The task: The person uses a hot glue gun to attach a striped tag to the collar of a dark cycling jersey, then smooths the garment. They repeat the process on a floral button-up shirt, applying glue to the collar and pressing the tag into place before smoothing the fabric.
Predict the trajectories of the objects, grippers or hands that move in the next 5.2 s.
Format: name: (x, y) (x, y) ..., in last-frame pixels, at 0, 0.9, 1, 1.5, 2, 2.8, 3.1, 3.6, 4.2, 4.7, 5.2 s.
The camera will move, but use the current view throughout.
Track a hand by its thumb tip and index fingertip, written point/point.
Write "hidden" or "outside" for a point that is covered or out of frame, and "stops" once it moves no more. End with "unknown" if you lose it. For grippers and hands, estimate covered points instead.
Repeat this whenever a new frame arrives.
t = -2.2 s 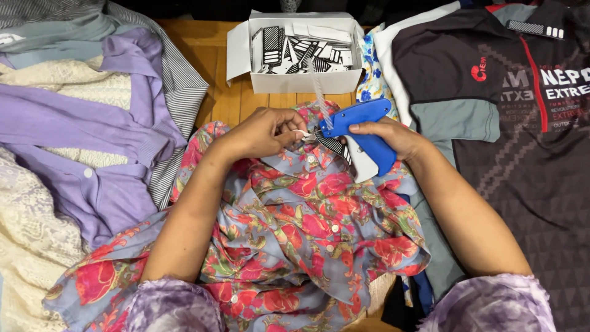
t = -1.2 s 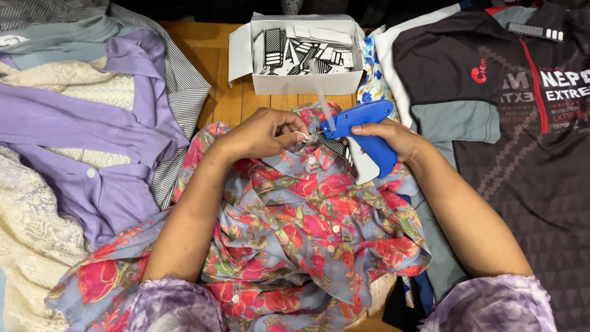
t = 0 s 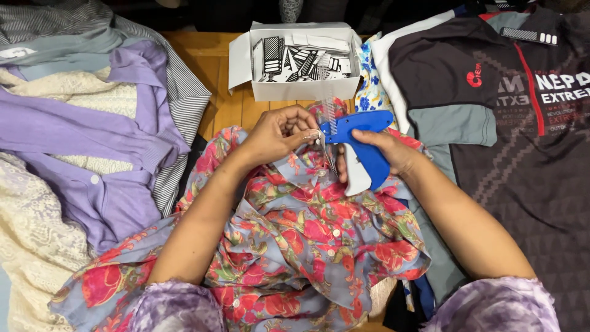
blue tagging gun: (361, 141) (359, 136) (359, 135) (359, 133) (379, 124) (430, 95) (356, 132) (293, 78) (288, 30) (293, 51) (293, 51)
floral button-up shirt: (293, 232) (292, 233) (292, 233) (293, 233) (296, 230) (302, 224) (304, 227) (304, 227) (304, 227) (310, 222) (303, 225)
black and white striped tag: (329, 157) (326, 151) (326, 150) (326, 153) (322, 135) (304, 107) (304, 107) (304, 107) (304, 107) (304, 107) (306, 112)
left hand: (316, 135)/(317, 125) (313, 130)/(316, 120) (311, 128)/(312, 122) (302, 131)/(299, 130) (277, 133)/(266, 133) (245, 97)/(237, 84) (331, 135)/(333, 144) (272, 76)/(276, 83) (275, 39)/(264, 30) (278, 77)/(278, 73) (259, 140)/(255, 131)
right hand: (347, 140)/(336, 145) (346, 128)/(343, 151) (345, 127)/(342, 149) (341, 136)/(347, 149) (359, 139)/(362, 129) (412, 111)/(425, 111) (361, 156)/(370, 122) (385, 102)/(380, 93) (334, 67)/(337, 34) (358, 118)/(353, 107) (344, 138)/(351, 121)

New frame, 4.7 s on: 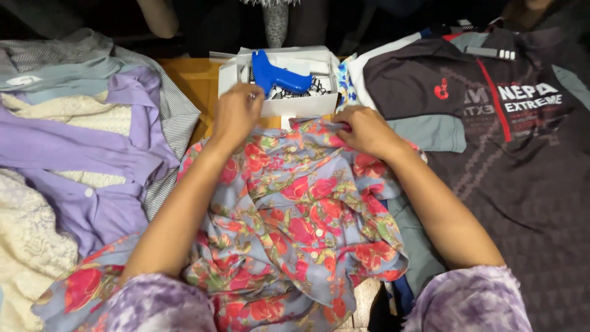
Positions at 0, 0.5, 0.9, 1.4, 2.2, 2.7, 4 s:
floral button-up shirt: (289, 227) (285, 231) (271, 222) (281, 213) (307, 214) (307, 230) (346, 216)
black and white striped tag: (287, 122) (288, 128) (285, 106) (292, 83) (298, 82) (298, 86) (309, 79)
left hand: (263, 97)/(262, 93) (246, 155)/(242, 147) (211, 122)/(213, 109) (247, 110)/(253, 100) (344, 90)/(345, 84) (376, 149)/(372, 148) (316, 129)/(319, 121)
right hand: (337, 132)/(333, 123) (326, 151)/(333, 135) (349, 119)/(356, 110) (393, 105)/(392, 99) (383, 168)/(388, 152) (409, 143)/(406, 136) (407, 164)/(407, 151)

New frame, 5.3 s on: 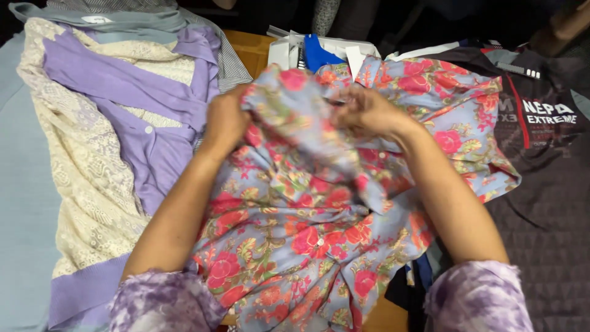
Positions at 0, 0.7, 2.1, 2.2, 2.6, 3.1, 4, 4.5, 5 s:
floral button-up shirt: (330, 196) (333, 194) (343, 187) (342, 185) (340, 185) (347, 185) (340, 186) stops
left hand: (244, 109)/(255, 87) (230, 109)/(237, 94) (263, 138)/(278, 120) (263, 140)/(280, 119) (257, 134)/(264, 125) (283, 86)/(271, 81) (285, 94)/(292, 75) (299, 142)/(298, 114) (300, 109)/(263, 97)
right hand: (335, 124)/(331, 101) (348, 135)/(346, 124) (481, 178)/(456, 179) (492, 177)/(466, 183) (464, 199)/(472, 186) (502, 215)/(489, 199) (513, 187)/(495, 174) (339, 127)/(335, 103) (477, 133)/(515, 121)

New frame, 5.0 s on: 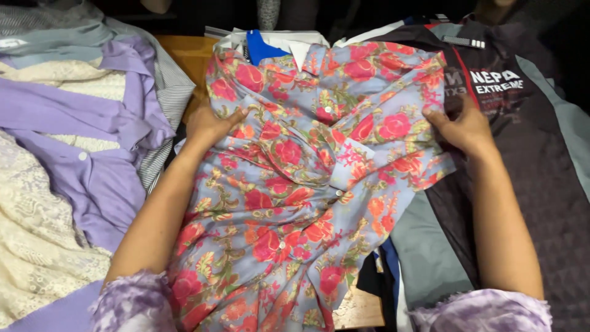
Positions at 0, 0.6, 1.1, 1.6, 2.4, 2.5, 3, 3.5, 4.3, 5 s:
floral button-up shirt: (298, 184) (291, 198) (291, 195) (303, 193) (308, 180) (308, 181) (305, 184) (303, 184) (298, 199) (393, 189)
black and white striped tag: (299, 53) (301, 68) (301, 67) (343, 61) hidden hidden hidden hidden hidden hidden
left hand: (248, 110)/(210, 102) (206, 177)/(195, 147) (209, 116)/(203, 107) (221, 97)/(214, 86) (244, 62)/(235, 41) (236, 89)/(220, 68) (243, 133)/(226, 129) (215, 100)/(212, 107) (279, 115)/(274, 101) (324, 198)/(306, 187)
right hand: (426, 111)/(461, 94) (435, 158)/(450, 168) (403, 90)/(410, 83) (434, 92)/(449, 89) (456, 82)/(470, 68) (456, 93)/(463, 88) (435, 152)/(447, 157) (452, 132)/(450, 128) (376, 107)/(381, 102) (490, 186)/(485, 160)

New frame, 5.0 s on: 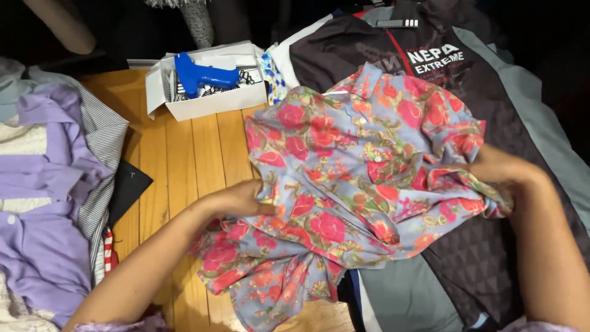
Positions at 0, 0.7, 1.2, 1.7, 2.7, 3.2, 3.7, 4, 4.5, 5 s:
floral button-up shirt: (346, 189) (344, 190) (361, 166) (363, 163) (364, 139) (369, 141) (372, 154) (363, 152) (362, 151) (365, 122)
black and white striped tag: hidden (331, 93) (395, 27) (394, 29) outside outside (400, 27) (392, 32) (393, 26) outside
left hand: (278, 211)/(260, 202) (290, 134)/(289, 125) (339, 67)/(334, 62) (318, 60)/(313, 56) (309, 21)/(308, 3) (351, 100)/(352, 86) (360, 94)/(358, 98) (330, 67)/(318, 42) (306, 38)/(301, 39) (299, 11)/outside
right hand: (438, 168)/(435, 141) (429, 106)/(431, 98) (451, 93)/(449, 80) (458, 76)/(458, 70) (480, 26)/(489, 18) (430, 116)/(428, 88) (472, 104)/(469, 93) (485, 60)/(493, 40) (490, 42)/(486, 41) outside

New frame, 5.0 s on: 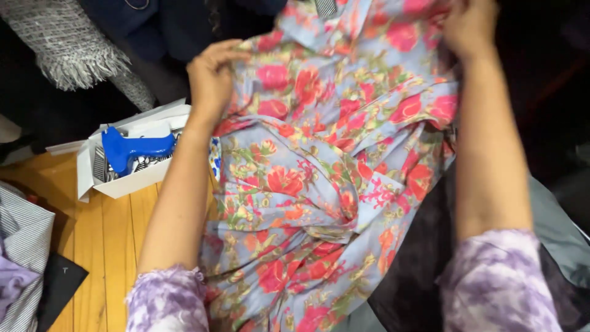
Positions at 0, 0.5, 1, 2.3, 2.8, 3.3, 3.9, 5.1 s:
floral button-up shirt: (318, 166) (319, 182) (320, 185) (336, 152) (333, 148) (335, 156) (391, 184) (412, 208)
black and white striped tag: (325, 7) (322, 45) hidden (327, 38) (320, 104) stops
left hand: (222, 72)/(249, 54) (238, 109)/(239, 98) (248, 199)/(237, 191) (259, 120)/(240, 107) (255, 158)/(253, 150) (295, 183)/(294, 177) (360, 304)/(342, 281) outside/(430, 330)
right hand: outside/(449, 3) (377, 85)/(377, 79) (427, 176)/(434, 165) (407, 86)/(423, 74) (425, 135)/(439, 128) (402, 162)/(409, 151) (524, 206)/(524, 201) (575, 251)/outside

